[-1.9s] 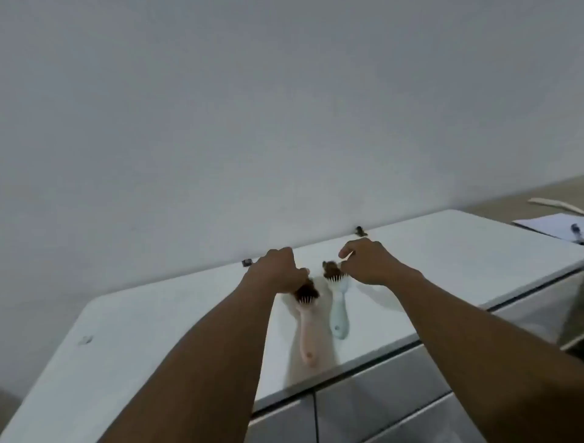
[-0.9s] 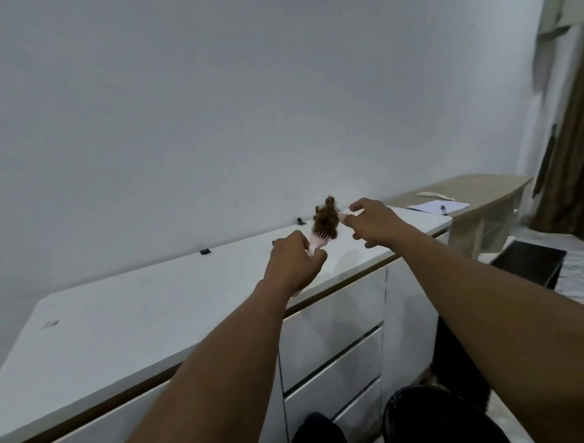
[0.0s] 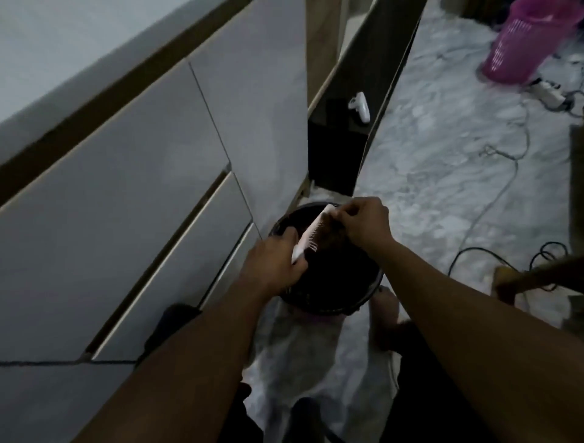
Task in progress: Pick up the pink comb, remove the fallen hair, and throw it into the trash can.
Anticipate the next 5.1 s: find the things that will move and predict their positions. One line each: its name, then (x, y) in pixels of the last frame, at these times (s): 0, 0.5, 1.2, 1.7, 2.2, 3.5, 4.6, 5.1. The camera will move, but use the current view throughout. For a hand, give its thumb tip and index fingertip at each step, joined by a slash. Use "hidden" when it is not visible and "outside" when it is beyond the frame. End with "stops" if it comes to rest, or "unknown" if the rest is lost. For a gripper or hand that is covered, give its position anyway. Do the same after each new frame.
brown hair clump: (330, 233) (320, 239) (320, 231) (325, 223) (327, 218) hidden hidden hidden
left hand: (306, 255)/(294, 242) (301, 259)/(294, 254) (304, 245)/(298, 247) (305, 244)/(300, 248) (308, 245)/(302, 245) (302, 243)/(296, 244) (302, 244)/(298, 248) (310, 243)/(306, 249)
right hand: (330, 210)/(332, 218) (332, 230)/(330, 232) (326, 223)/(326, 225) (322, 228)/(322, 223) (312, 225)/(319, 214) (319, 245)/(327, 238) (318, 230)/(324, 236) (310, 223)/(325, 226)

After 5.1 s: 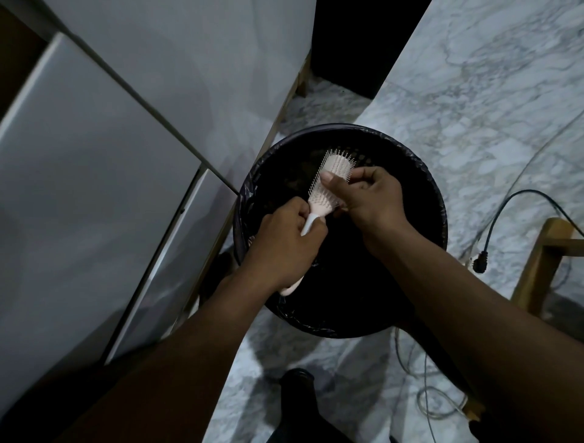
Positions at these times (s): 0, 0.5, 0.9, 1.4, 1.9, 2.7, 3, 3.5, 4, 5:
pink hairbrush: (312, 217) (312, 225) (313, 228) (308, 229) (315, 233) (306, 226) (301, 226) (301, 220) (281, 239) hidden
left hand: (321, 216)/(313, 225) (319, 227)/(307, 234) (320, 231)/(312, 235) (313, 230)/(302, 238) (322, 236)/(315, 244) (314, 228)/(301, 234) (309, 226)/(297, 233) (307, 219)/(298, 229) (286, 239)/(277, 258) unknown
right hand: (322, 172)/(349, 174) (340, 176)/(348, 181) (368, 168)/(366, 187) (313, 203)/(324, 181) (352, 177)/(356, 191) (338, 178)/(340, 188) (358, 164)/(346, 196) (319, 194)/(323, 218) (343, 198)/(344, 222) unknown

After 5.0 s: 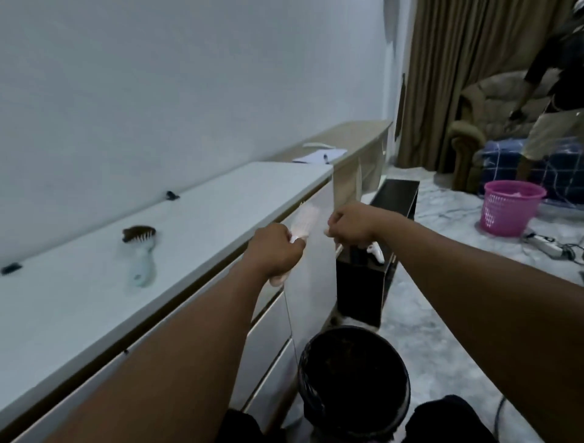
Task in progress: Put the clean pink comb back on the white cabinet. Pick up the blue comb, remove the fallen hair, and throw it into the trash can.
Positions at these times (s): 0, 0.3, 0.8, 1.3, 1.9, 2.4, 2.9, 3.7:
pink hairbrush: (294, 241) (231, 206) (56, 234) (38, 281) (44, 289) stops
light blue hairbrush: (141, 257) (141, 257) (141, 257) (141, 257) (141, 257) (141, 257) (137, 255) (207, 194)
brown hair clump: (139, 233) (139, 233) (139, 233) (139, 233) (139, 233) (139, 233) (132, 226) (212, 146)
left hand: (303, 237)/(289, 247) (240, 203)/(218, 214) (50, 231)/(32, 246) (29, 274)/(9, 281) (35, 265)/(10, 273) (129, 240)/(105, 235) (141, 245)/(122, 247) (219, 185)/(198, 188)
right hand: (325, 230)/(332, 236) (280, 194)/(287, 195) (118, 205)/(131, 197) (83, 236)/(99, 233) (86, 237)/(100, 235) (146, 211)/(161, 211) (152, 222)/(158, 213) (216, 139)/(225, 155)

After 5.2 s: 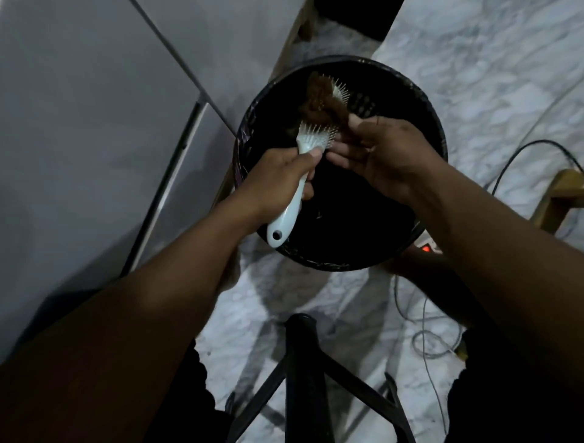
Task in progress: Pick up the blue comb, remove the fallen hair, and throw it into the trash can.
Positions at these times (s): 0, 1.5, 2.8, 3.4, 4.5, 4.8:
light blue hairbrush: (306, 164) (309, 158) (314, 156) (307, 153) (300, 148) (300, 148)
brown hair clump: (323, 103) (328, 99) (349, 95) (352, 88) (355, 107) (353, 117)
left hand: (316, 151)/(307, 176) (321, 146)/(311, 170) (330, 150)/(317, 176) (319, 145)/(312, 171) (313, 135)/(309, 167) (314, 135)/(312, 165)
right hand: (348, 120)/(355, 129) (342, 113)/(347, 120) (339, 92)/(345, 92) (317, 100)/(336, 85) (339, 110)/(335, 105) (347, 116)/(339, 110)

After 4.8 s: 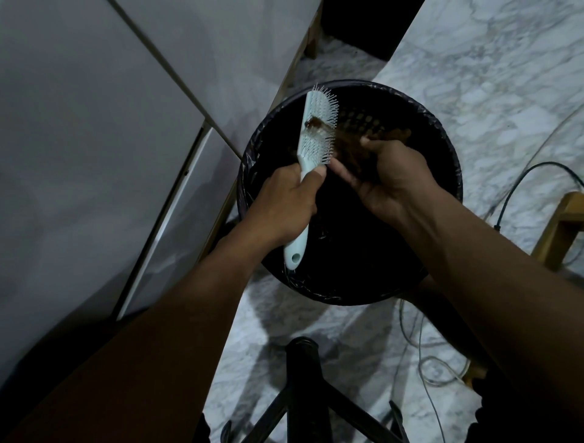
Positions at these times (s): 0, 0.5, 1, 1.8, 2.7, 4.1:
light blue hairbrush: (308, 177) (312, 178) (313, 178) (312, 180) (331, 181) (327, 197)
brown hair clump: (363, 143) (375, 129) (376, 121) (397, 125) hidden hidden
left hand: (323, 164)/(321, 197) (327, 164)/(321, 196) (325, 170)/(318, 198) (325, 169)/(313, 198) (347, 172)/(338, 203) (348, 190)/(324, 220)
right hand: (358, 143)/(349, 136) (350, 129)/(348, 131) (327, 125)/(335, 116) (366, 138)/(361, 139) (352, 101)/(367, 116) (371, 113)/(374, 135)

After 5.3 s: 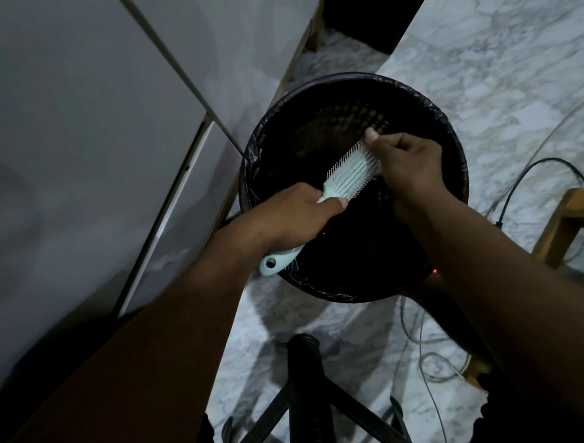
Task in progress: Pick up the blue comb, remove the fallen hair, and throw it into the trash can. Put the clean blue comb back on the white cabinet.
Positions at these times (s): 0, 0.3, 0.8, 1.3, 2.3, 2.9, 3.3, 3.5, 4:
light blue hairbrush: (325, 200) (323, 198) (318, 196) (316, 200) (285, 214) hidden hidden hidden hidden
left hand: (347, 197)/(327, 231) (342, 193)/(324, 222) (339, 186)/(320, 214) (336, 195)/(322, 220) (326, 210)/(271, 209) unknown
right hand: (365, 129)/(368, 148) (404, 120)/(388, 144) (341, 149)/(357, 145) (380, 138)/(372, 156) (422, 177)/(421, 177) unknown

